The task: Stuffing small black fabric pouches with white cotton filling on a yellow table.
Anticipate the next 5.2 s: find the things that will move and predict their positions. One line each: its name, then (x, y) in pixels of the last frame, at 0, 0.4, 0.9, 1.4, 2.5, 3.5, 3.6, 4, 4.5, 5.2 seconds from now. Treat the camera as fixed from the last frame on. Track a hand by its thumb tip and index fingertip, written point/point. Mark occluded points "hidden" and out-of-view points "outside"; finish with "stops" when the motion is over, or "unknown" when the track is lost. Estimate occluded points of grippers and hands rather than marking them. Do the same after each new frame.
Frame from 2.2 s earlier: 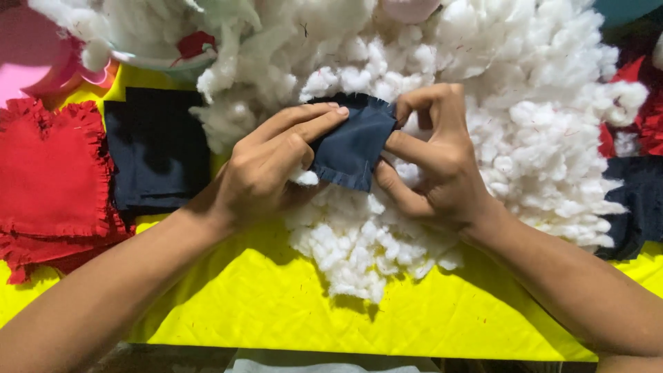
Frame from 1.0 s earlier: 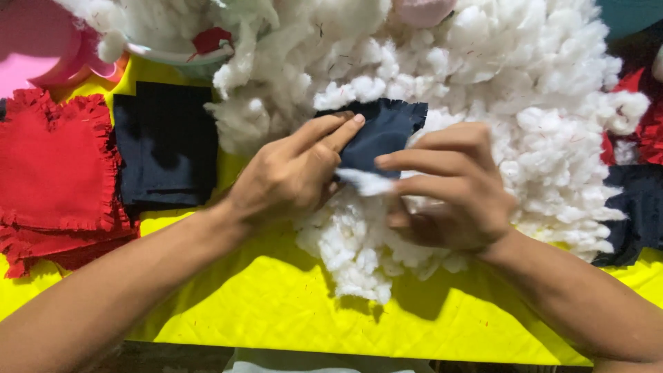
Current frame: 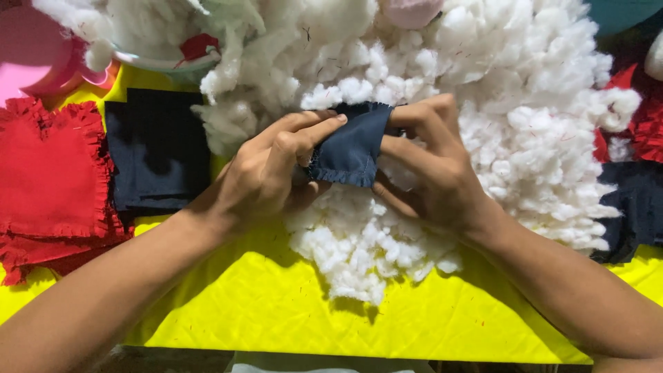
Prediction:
black frayed fabric pouch: (350, 144) (350, 145) (344, 145) (335, 139) (348, 154) (343, 146) (345, 148) (344, 146) (333, 158) (335, 160)
left hand: (335, 170)/(322, 129) (339, 173)/(326, 121) (342, 179)/(343, 115) (340, 160)/(331, 110) (341, 183)/(346, 137) (336, 177)/(335, 126) (340, 192)/(338, 128) (331, 139)/(360, 132) (320, 143)/(345, 121) (343, 164)/(344, 120)
right hand: (362, 167)/(376, 144) (363, 159)/(396, 101) (365, 150)/(407, 126) (375, 142)/(371, 134) (357, 196)/(378, 153) (364, 151)/(385, 145) (359, 152)/(378, 144) (414, 155)/(410, 142) (383, 160)/(386, 149) (369, 174)/(375, 167)

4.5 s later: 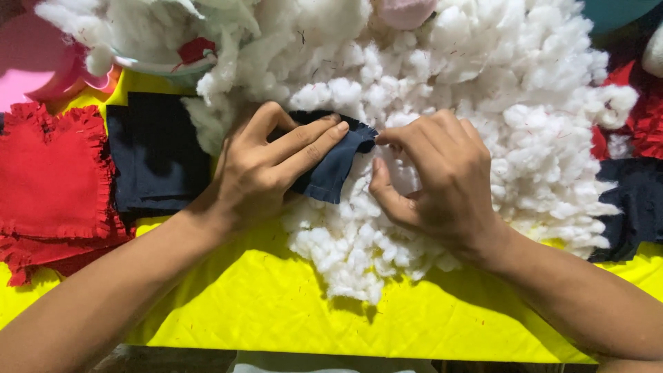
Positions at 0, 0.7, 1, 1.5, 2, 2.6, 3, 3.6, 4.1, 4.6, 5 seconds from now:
black frayed fabric pouch: (329, 157) (331, 159) (334, 164) (345, 190) (334, 175) (330, 188) (319, 162) (317, 165) (324, 176) (324, 173) (331, 167)
left hand: (317, 143)/(341, 121) (340, 163)/(340, 119) (335, 153)/(340, 122) (347, 157)/(362, 150) (339, 180)/(338, 135) (337, 211)/(337, 169) (294, 168)/(266, 179) (299, 173)/(293, 163) (313, 183)/(321, 155) (311, 181)/(323, 149) (319, 174)/(322, 148)
right hand: (379, 159)/(383, 148) (364, 172)/(369, 165) (352, 173)/(365, 155) (359, 193)/(354, 174) (366, 182)/(356, 174) (359, 182)/(353, 169) (365, 193)/(384, 161) (352, 185)/(374, 161) (348, 202)/(369, 181) (347, 210)/(351, 169) (363, 175)/(380, 160)

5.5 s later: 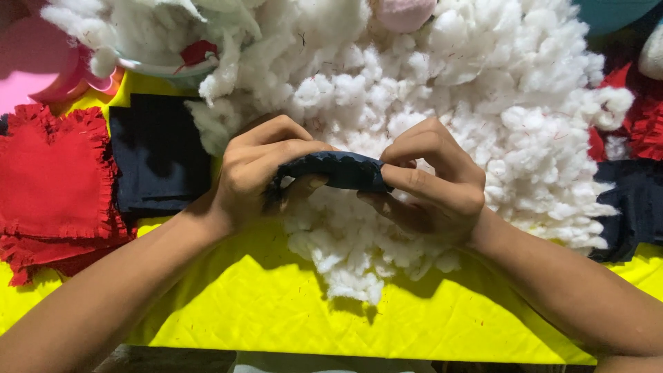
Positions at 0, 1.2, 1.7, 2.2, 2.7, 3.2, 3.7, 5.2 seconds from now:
right hand: (360, 189)/(374, 174) (358, 186)/(374, 187) (356, 187)/(379, 187) (354, 186)/(371, 178) (355, 182)/(368, 173) (355, 183)/(371, 172) (359, 180)/(371, 177) (353, 186)/(372, 180)

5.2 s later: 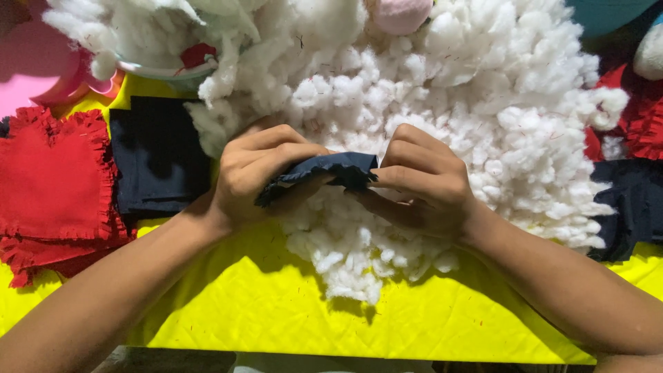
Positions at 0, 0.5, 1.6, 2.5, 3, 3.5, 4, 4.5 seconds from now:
black frayed fabric pouch: (321, 172) (320, 176) (314, 180) (307, 182) (307, 194) (306, 183) (311, 176) (314, 172)
left hand: (330, 173)/(326, 150) (336, 191)/(336, 149) (337, 182)/(339, 150) (329, 180)/(325, 168) (331, 202)/(343, 173) (313, 187)/(319, 170) (308, 177)/(296, 177) (319, 181)/(316, 164)
right hand: (350, 186)/(370, 180) (359, 185)/(383, 186) (357, 186)/(358, 174) (340, 192)/(345, 173) (353, 196)/(357, 187) (354, 186)/(366, 183) (342, 199)/(354, 179) (367, 188)/(383, 162)

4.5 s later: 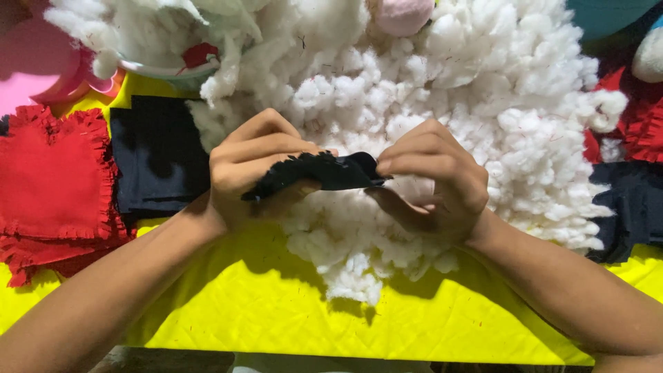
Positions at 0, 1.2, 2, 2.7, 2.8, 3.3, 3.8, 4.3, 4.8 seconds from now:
black frayed fabric pouch: (316, 173) (350, 198) (354, 190) (347, 172) (357, 186) (346, 166) (372, 138) (399, 146) (510, 142)
left hand: (321, 182)/(318, 165) (342, 203)/(345, 174) (330, 189)/(322, 160) (310, 163)/(290, 128) (322, 173)/(306, 147) (311, 144)/(298, 137) (299, 149)/(310, 141) (320, 162)/(331, 146) (362, 208)/(370, 182)
right hand: (369, 189)/(385, 163) (364, 215)/(362, 177) (358, 198)/(364, 181) (375, 221)/(408, 166) (363, 205)/(387, 135) (359, 195)/(351, 188) (385, 189)/(365, 172) (414, 177)/(390, 179) (478, 150)/(445, 176)

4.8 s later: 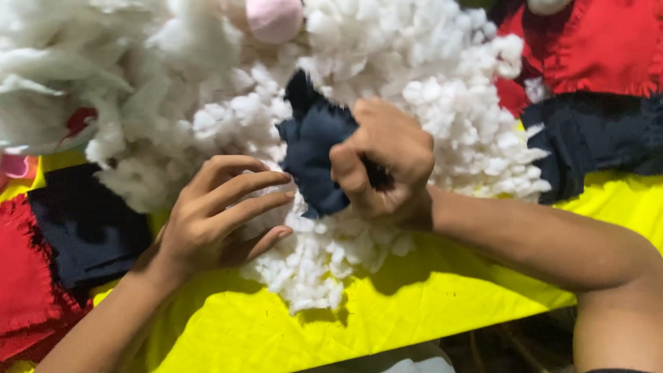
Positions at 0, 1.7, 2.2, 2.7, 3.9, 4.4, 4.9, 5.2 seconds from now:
black frayed fabric pouch: (321, 150) hidden hidden (650, 44) hidden hidden hidden hidden
black fabric pouch: (88, 223) (88, 223) (88, 223) (88, 223) (88, 223) (92, 254) (185, 129) (265, 114)
left hand: (291, 224)/(291, 196) (510, 93)/(502, 88) (490, 111)/(480, 97) (411, 91)/(408, 0) (133, 141)/(139, 145) unknown

